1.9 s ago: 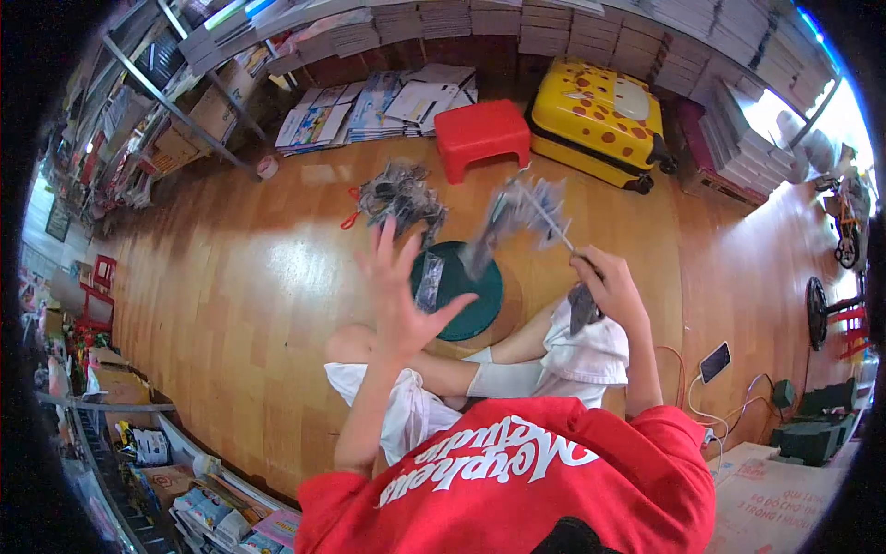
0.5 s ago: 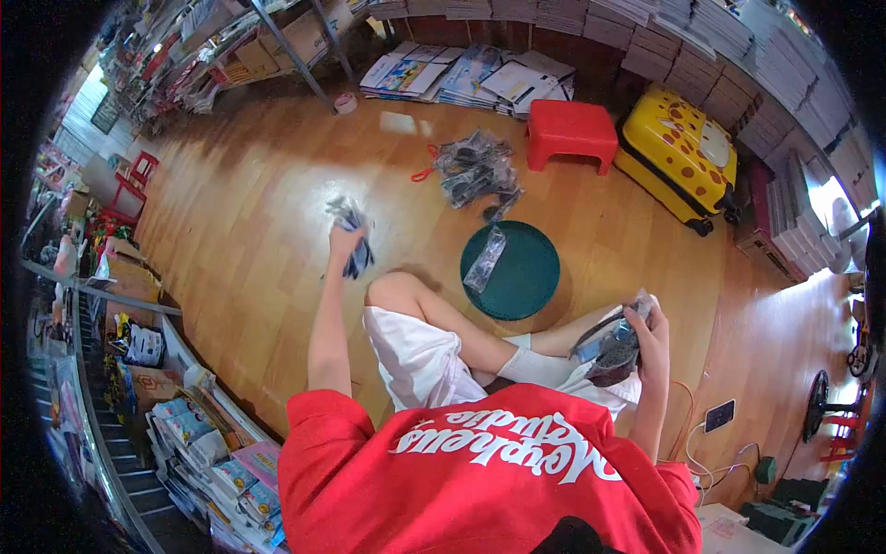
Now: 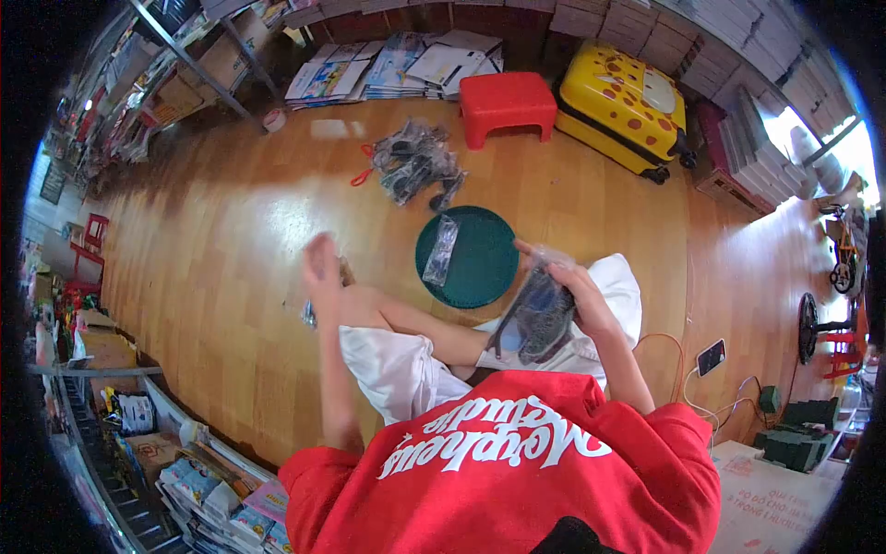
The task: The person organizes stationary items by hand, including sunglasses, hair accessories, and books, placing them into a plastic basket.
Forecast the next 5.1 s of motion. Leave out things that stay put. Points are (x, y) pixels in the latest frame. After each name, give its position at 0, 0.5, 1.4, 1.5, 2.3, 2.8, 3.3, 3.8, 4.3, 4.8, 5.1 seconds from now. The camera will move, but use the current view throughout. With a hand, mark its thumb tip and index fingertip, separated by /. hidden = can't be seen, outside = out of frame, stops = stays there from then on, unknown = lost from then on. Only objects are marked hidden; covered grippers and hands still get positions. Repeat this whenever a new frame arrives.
grey cleaning cloth: (545, 324) (564, 253) (507, 286) (510, 285) (507, 291) (525, 279) (480, 278) (469, 264) (485, 255) (474, 268) (466, 297)
bagged blue-lens sunglasses: (522, 307) (476, 276) (532, 294) (534, 293) (514, 308) (494, 312) (470, 290) (468, 284) (474, 284) (463, 277) (489, 286)
left hand: (340, 252)/(331, 245) (476, 310)/(475, 303) (518, 341)/(510, 330) (516, 342)/(508, 327) (505, 347)/(495, 333) (496, 340)/(487, 331) (485, 332)/(471, 307) (482, 325)/(466, 298) (483, 329)/(463, 297) (489, 329)/(455, 285) (449, 311)/(418, 250)
right hand: (553, 269)/(525, 251) (613, 237)/(582, 217) (543, 274)/(534, 259) (546, 271)/(536, 255) (520, 300)/(516, 274) (526, 342)/(539, 261) (489, 337)/(488, 282) (484, 303)/(488, 251) (482, 282)/(493, 229) (461, 273)/(495, 210) (490, 292)/(482, 275)

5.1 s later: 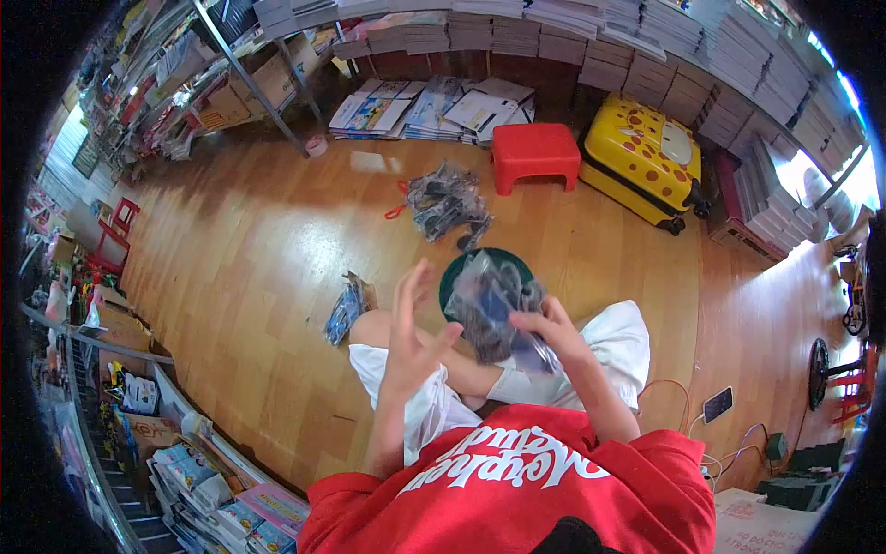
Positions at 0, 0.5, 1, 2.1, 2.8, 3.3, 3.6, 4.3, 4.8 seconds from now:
grey cleaning cloth: (485, 321) (484, 367) (502, 349) (617, 271) (525, 275) (480, 306) (532, 266) (553, 251) (487, 293)
bagged blue-lens sunglasses: (505, 313) (483, 331) (480, 319) (493, 285) (512, 280) (522, 278) (512, 285) (510, 296) (498, 289)
left hand: (468, 328)/(447, 274) (447, 281)/(467, 273) (466, 279)/(465, 254) (441, 288)/(454, 275) (481, 314)/(497, 299) (463, 317)/(474, 306) (472, 314)/(489, 295) (463, 321)/(478, 302) (452, 328)/(466, 311)
right hand: (506, 318)/(500, 304) (514, 330)/(493, 326) (505, 347)/(496, 296) (613, 276)/(614, 264) (509, 293)/(510, 259) (479, 328)/(473, 296) (496, 312)/(502, 277) (522, 289)/(529, 257) (492, 316)/(482, 293)

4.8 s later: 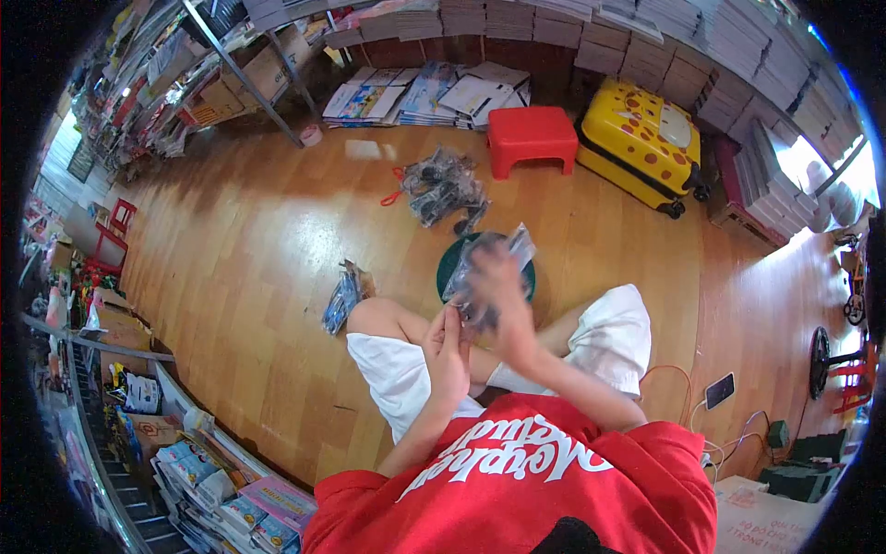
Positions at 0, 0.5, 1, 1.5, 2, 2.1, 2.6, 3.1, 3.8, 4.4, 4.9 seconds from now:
grey cleaning cloth: (483, 277) (581, 263) (603, 287) stops
bagged blue-lens sunglasses: (494, 273) (448, 323) (469, 248) (469, 272) stops
bagged dark sunglasses with gold arms: hidden hidden hidden hidden hidden hidden (422, 188) (395, 152) (413, 190) (388, 226) (364, 245)
left hand: (448, 314)/(462, 297) (404, 300)/(411, 296) (436, 246)/(438, 250) (446, 277)/(436, 286) (436, 216)/(426, 197) (437, 215)/(428, 199) (418, 191)/(415, 188) (394, 176)/(390, 169) (403, 203)/(398, 190) (381, 245)/(383, 229) (444, 224)/(455, 196)
right hand: (489, 300)/(477, 277) (588, 253)/(585, 252) (619, 274)/(612, 275) (616, 274)/(610, 274) stops

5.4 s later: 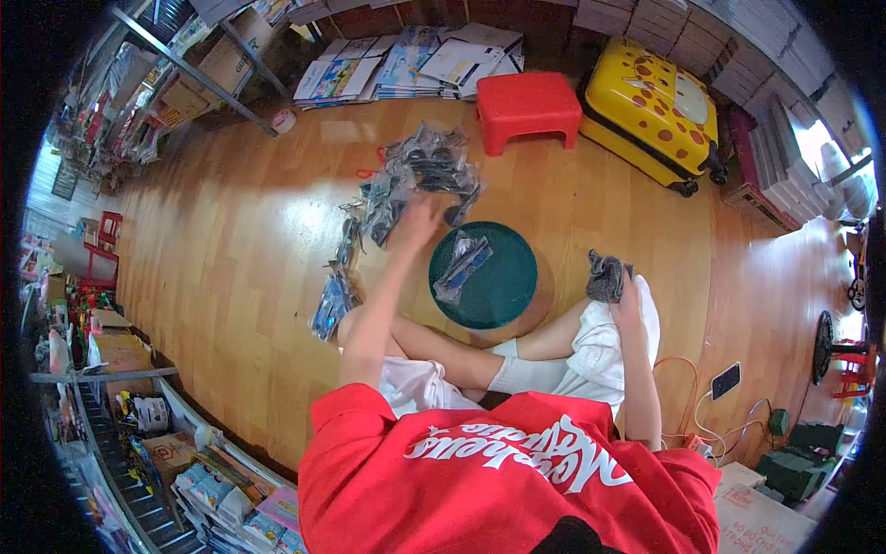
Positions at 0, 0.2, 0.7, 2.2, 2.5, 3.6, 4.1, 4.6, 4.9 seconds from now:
grey cleaning cloth: (605, 277) (607, 278) (605, 277) (607, 278) (603, 278) (605, 279) (497, 334) (454, 337) (478, 328)
bagged purple-blue sunglasses: hidden hidden hidden hidden hidden (294, 325) (499, 331) (461, 287) (487, 296)
bagged dark sunglasses: (461, 206) (462, 202) (415, 209) (411, 233) stops
left hand: (441, 213)/(431, 198) (467, 218)/(452, 211) (406, 222)/(405, 219) (351, 332)/(349, 324) (355, 328)/(353, 323) (296, 307)/(296, 309) (468, 334)/(480, 305) (462, 339)/(471, 304) (469, 333)/(490, 301)
right hand: (624, 265)/(615, 261) (626, 266)/(617, 263) (613, 286)/(616, 267) (611, 282)/(612, 263) (615, 271)/(609, 262) (622, 266)/(612, 261) (529, 367)/(522, 308) (480, 352)/(470, 319) (509, 338)/(507, 304)

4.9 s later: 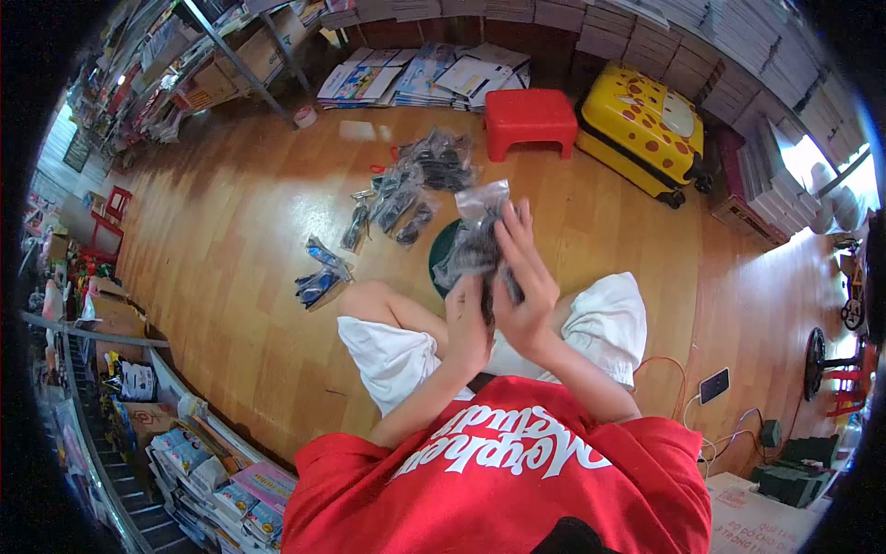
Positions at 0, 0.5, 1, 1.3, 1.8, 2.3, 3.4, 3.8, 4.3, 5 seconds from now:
grey cleaning cloth: (475, 251) (493, 234) (482, 264) (540, 242) (478, 283) (552, 291) (458, 265) (504, 286) (535, 330) (472, 264)
bagged purple-blue sunglasses: (483, 242) (498, 274) (483, 247) (526, 292) (497, 266) (533, 250) (468, 251) (486, 254) (507, 303) (521, 250)
left hand: (466, 272)/(486, 251) (477, 278)/(494, 262) (470, 282)/(491, 270) (503, 296)/(516, 282) (478, 300)/(493, 292) (512, 289)/(520, 275) (448, 273)/(464, 264) (455, 281)/(469, 239) (463, 255)/(487, 263) (458, 264)/(483, 240)
right hand: (501, 269)/(500, 224) (514, 260)/(505, 214) (503, 294)/(494, 254) (550, 269)/(549, 228) (515, 306)/(497, 272) (544, 316)/(555, 286) (495, 288)/(482, 249) (489, 268)/(485, 251) (523, 282)/(504, 312) (467, 284)/(465, 249)

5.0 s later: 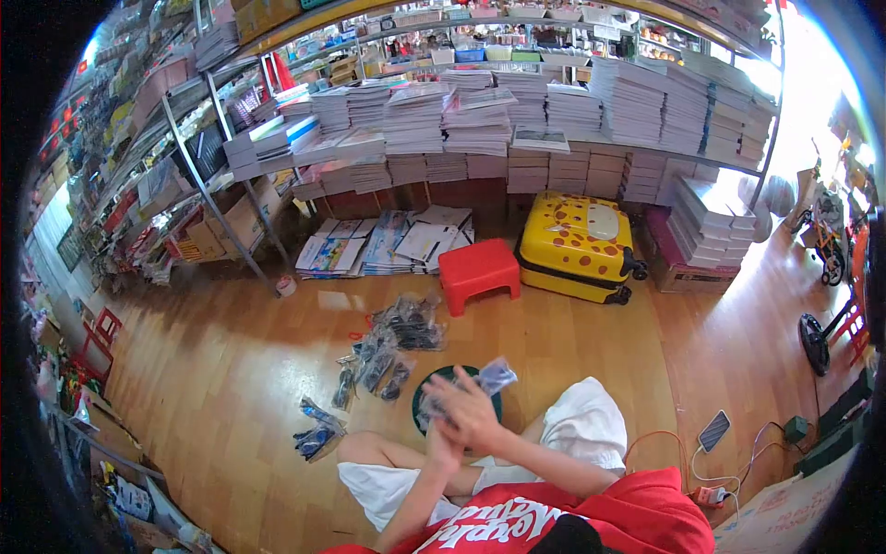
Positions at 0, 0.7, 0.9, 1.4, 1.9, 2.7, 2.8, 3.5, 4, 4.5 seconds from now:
grey cleaning cloth: (439, 402) (440, 392) (444, 389) (472, 359) (469, 381) (421, 420) (452, 372) (541, 374) (556, 380) (553, 381)
bagged purple-blue sunglasses: (478, 385) (448, 397) (435, 411) (454, 413) (443, 401) (445, 388) (429, 404) (408, 421) (444, 407) (449, 409)
left hand: (430, 404)/(447, 383) (417, 419)/(433, 399) (406, 419)/(428, 403) (421, 421)/(447, 412) (407, 413)/(434, 396) (389, 414)/(419, 391) (389, 414)/(417, 392) (361, 421)/(378, 420) (455, 391)/(451, 391) (448, 418)/(440, 401)
right hand: (438, 417)/(431, 391) (446, 402)/(435, 375) (446, 399)/(436, 377) (463, 373)/(462, 363) (458, 384)/(462, 374) (448, 428)/(431, 402) (461, 395)/(450, 370) (548, 373)/(542, 362) (563, 376)/(559, 366) (562, 376)/(557, 368)

